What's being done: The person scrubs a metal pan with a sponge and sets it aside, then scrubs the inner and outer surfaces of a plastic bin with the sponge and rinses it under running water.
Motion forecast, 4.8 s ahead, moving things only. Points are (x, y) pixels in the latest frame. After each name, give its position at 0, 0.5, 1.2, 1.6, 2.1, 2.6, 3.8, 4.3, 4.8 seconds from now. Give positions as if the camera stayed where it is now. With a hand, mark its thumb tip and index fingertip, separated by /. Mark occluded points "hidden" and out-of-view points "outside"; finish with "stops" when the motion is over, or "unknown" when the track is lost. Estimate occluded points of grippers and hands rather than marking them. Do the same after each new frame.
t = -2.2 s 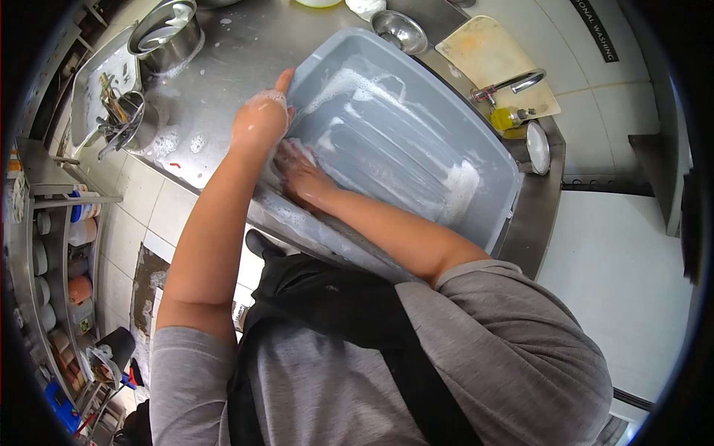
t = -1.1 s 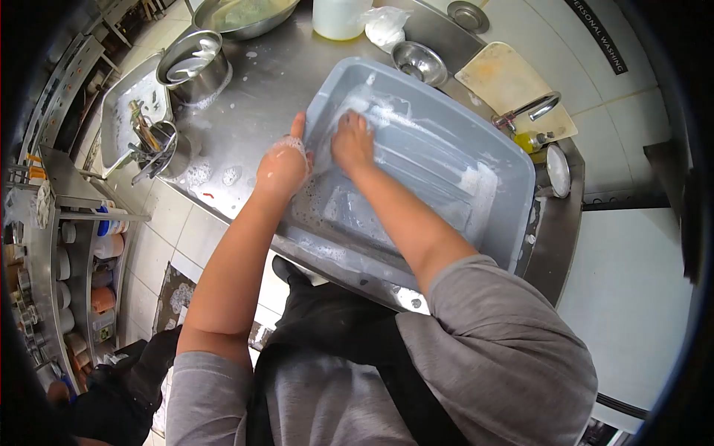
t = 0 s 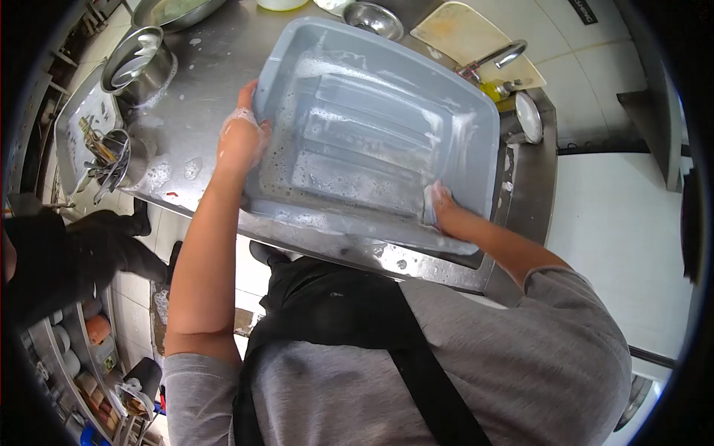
gray plastic bin: (370, 139) (382, 127) (389, 125) (382, 120) (358, 109) (345, 112) (353, 109) (348, 127) (352, 128)
soapy white sponge: (432, 203) (319, 73) (304, 48) (280, 29) (229, 127) (356, 191) (534, 162) (519, 118) (388, 108)
left hand: (263, 120)/(255, 82) (274, 112)/(261, 80) (272, 103)/(256, 80) (252, 88)/(251, 88) (196, 91)/(249, 99) (247, 105)/(236, 89) (224, 103)/(203, 79) (233, 107)/(209, 73) (235, 114)/(219, 79)
right hand: (432, 216)/(431, 185) (305, 100)/(312, 83) (294, 50)/(310, 43) (270, 47)/(278, 26) (230, 132)/(229, 101) (324, 194)/(344, 175) (525, 155)/(533, 157) (519, 113)/(514, 120) (404, 121)/(396, 110)

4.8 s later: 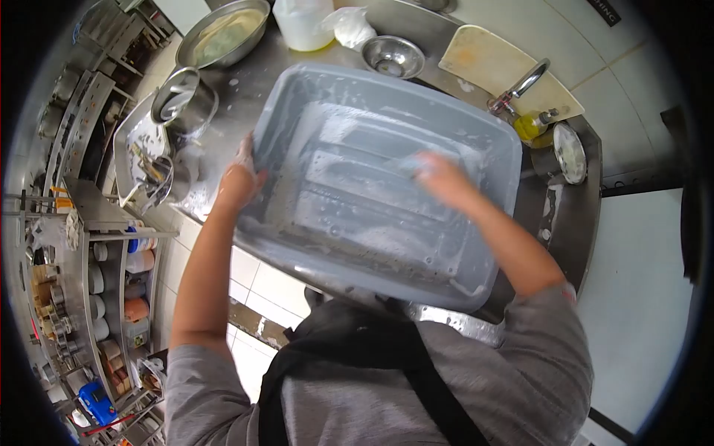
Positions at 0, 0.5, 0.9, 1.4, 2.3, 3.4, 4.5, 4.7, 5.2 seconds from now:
gray plastic bin: (377, 184) (359, 181) (370, 190) (375, 189) (346, 198) (347, 218) (334, 190) (338, 189) (326, 175)
soapy white sponge: (413, 166) (268, 219) (256, 241) (307, 269) (473, 195) (335, 295) (429, 258) (415, 210) (428, 193)
left hand: (264, 165)/(249, 133) (270, 165)/(262, 143) (275, 163)/(267, 138) (268, 163)/(259, 131) (306, 280)/(316, 263) (273, 197)/(237, 169) (261, 158)/(232, 127) (262, 157)/(235, 127) (253, 147)/(228, 116)
right hand: (427, 181)/(422, 167) (261, 221)/(269, 218) (253, 249)/(271, 244) (321, 265)/(332, 259) (454, 207)/(456, 203) (346, 301)/(353, 296) (434, 263)/(433, 253) (425, 201)/(423, 191) (428, 188)/(426, 182)

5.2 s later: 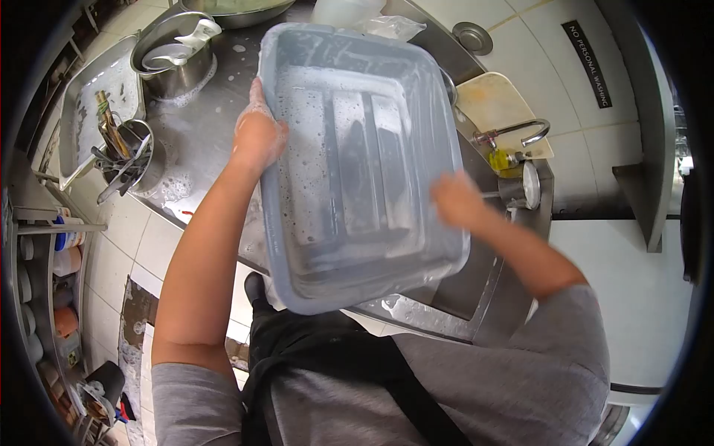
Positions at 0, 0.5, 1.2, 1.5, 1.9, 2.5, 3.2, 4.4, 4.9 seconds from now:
gray plastic bin: (363, 169) (362, 175) (359, 177) (355, 173) (374, 185) (379, 197) (369, 177) (404, 185) (357, 171)
soapy white sponge: (438, 198) (404, 136) (308, 248) (309, 68) (368, 93) (377, 257) (414, 222) (463, 203) (254, 272)
left hand: (277, 122)/(252, 77) (278, 122)/(260, 82) (282, 123)/(258, 83) (279, 125)/(256, 82) (304, 133)/(286, 89) (316, 133)/(296, 89) (296, 106)/(283, 81) (418, 292)/(430, 267) (229, 226)/(232, 210)
right hand: (441, 194)/(436, 189) (402, 146)/(402, 138) (313, 259)/(298, 240) (293, 95)/(295, 84) (354, 99)/(363, 91) (385, 284)/(375, 253) (423, 234)/(425, 217) (461, 216)/(467, 197) (268, 280)/(254, 255)

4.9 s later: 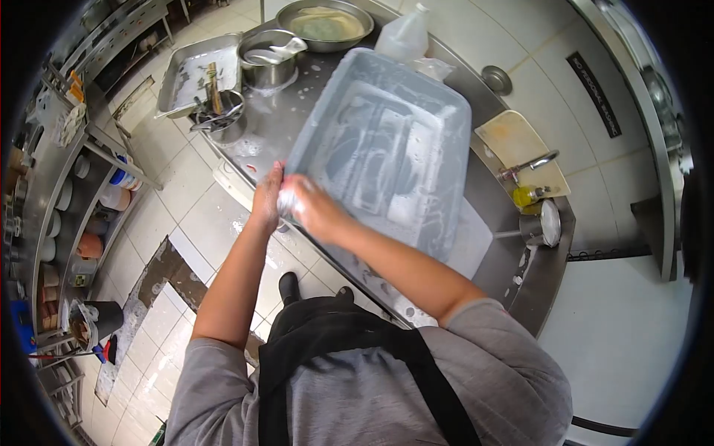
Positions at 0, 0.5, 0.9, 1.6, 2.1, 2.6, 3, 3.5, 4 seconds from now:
gray plastic bin: (382, 156) (344, 148) (354, 137) (357, 143) (369, 165) (373, 169) (382, 176) (387, 170) (383, 160)
soapy white sponge: (289, 201) (317, 106) (300, 126) (443, 94) (442, 225) (309, 218) (307, 206) (337, 173) (429, 135)
left hand: (283, 168)/(287, 165) (284, 177)/(276, 147) (294, 162)/(289, 131) (288, 165)/(288, 122) (296, 164)/(301, 125) (311, 161)/(303, 135) (312, 154)/(311, 138) (316, 160)/(313, 141) (314, 171)/(310, 139)
right hand: (297, 212)/(294, 187) (315, 105)/(310, 98) (300, 130)/(300, 114) (428, 97)/(443, 86) (433, 234)/(452, 207) (307, 229)/(314, 210) (302, 193)/(304, 200) (331, 162)/(328, 168) (422, 136)/(428, 129)

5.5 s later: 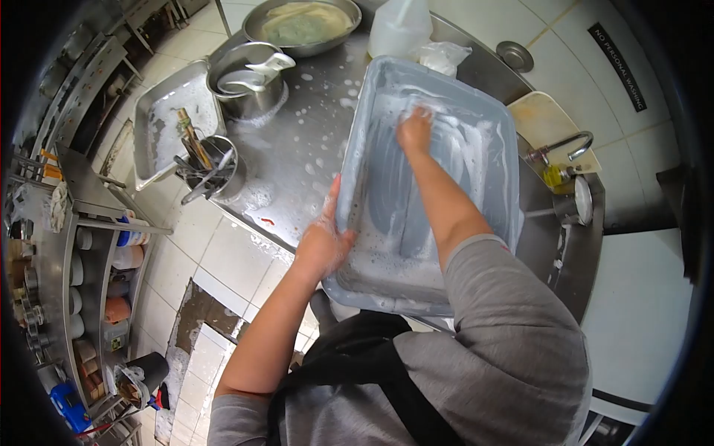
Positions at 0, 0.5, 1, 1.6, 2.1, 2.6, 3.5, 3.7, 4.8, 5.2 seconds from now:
gray plastic bin: (424, 190) (420, 190) (428, 200) (427, 192) (439, 199) (474, 229) (635, 240) (615, 231) (578, 236) (575, 236)
soapy white sponge: (418, 113) (358, 186) (453, 272) (413, 96) (445, 177) (545, 248) (573, 193) (596, 192) (594, 240) (575, 233)
left hand: (347, 232)/(332, 176) (350, 210)/(327, 178) (343, 221)/(324, 176) (345, 228)/(328, 175) (347, 225)/(338, 185) (435, 320)/(445, 305) (660, 226)/(657, 192) (638, 211)/(629, 182) (602, 211)/(591, 182) (608, 207)/(585, 189)
right hand: (402, 113)/(421, 105) (358, 170)/(347, 179) (453, 288)/(452, 277) (415, 107)/(407, 93) (443, 184)/(449, 169) (555, 247)/(545, 241) (572, 199)/(572, 195) (599, 192)/(593, 187) (594, 246)/(602, 228) (576, 241)/(580, 224)

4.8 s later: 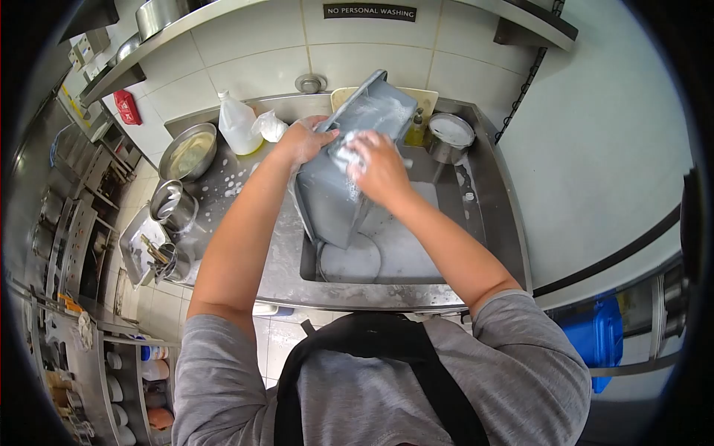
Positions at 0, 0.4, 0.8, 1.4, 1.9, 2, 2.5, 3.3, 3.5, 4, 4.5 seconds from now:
gray plastic bin: (351, 162) (344, 165) (340, 161) (340, 167) (361, 170) (361, 172) (358, 211) (346, 208) (336, 202) (339, 193) (348, 205)
soapy white sponge: (351, 153) (312, 166) (360, 147) (372, 106) (393, 96) (409, 90) (333, 110) (384, 153) (445, 121) (452, 119) (365, 145)
left hand: (337, 131)/(330, 122) (330, 126)/(329, 131) (323, 137)/(325, 130) (310, 173)/(312, 144) (316, 191)/(311, 161) (315, 193)/(310, 163) (325, 188)/(297, 169) (267, 192)/(256, 190) (241, 202)/(227, 193) (255, 190)/(244, 174) (280, 163)/(268, 167)
right hand: (357, 155)/(352, 140) (319, 169)/(311, 158) (345, 157)/(342, 145) (373, 105)/(375, 97) (387, 102)/(387, 91) (398, 87)/(399, 83) (321, 116)/(320, 107) (371, 158)/(374, 152) (439, 122)/(439, 128) (446, 109)/(444, 113) (356, 144)/(360, 146)

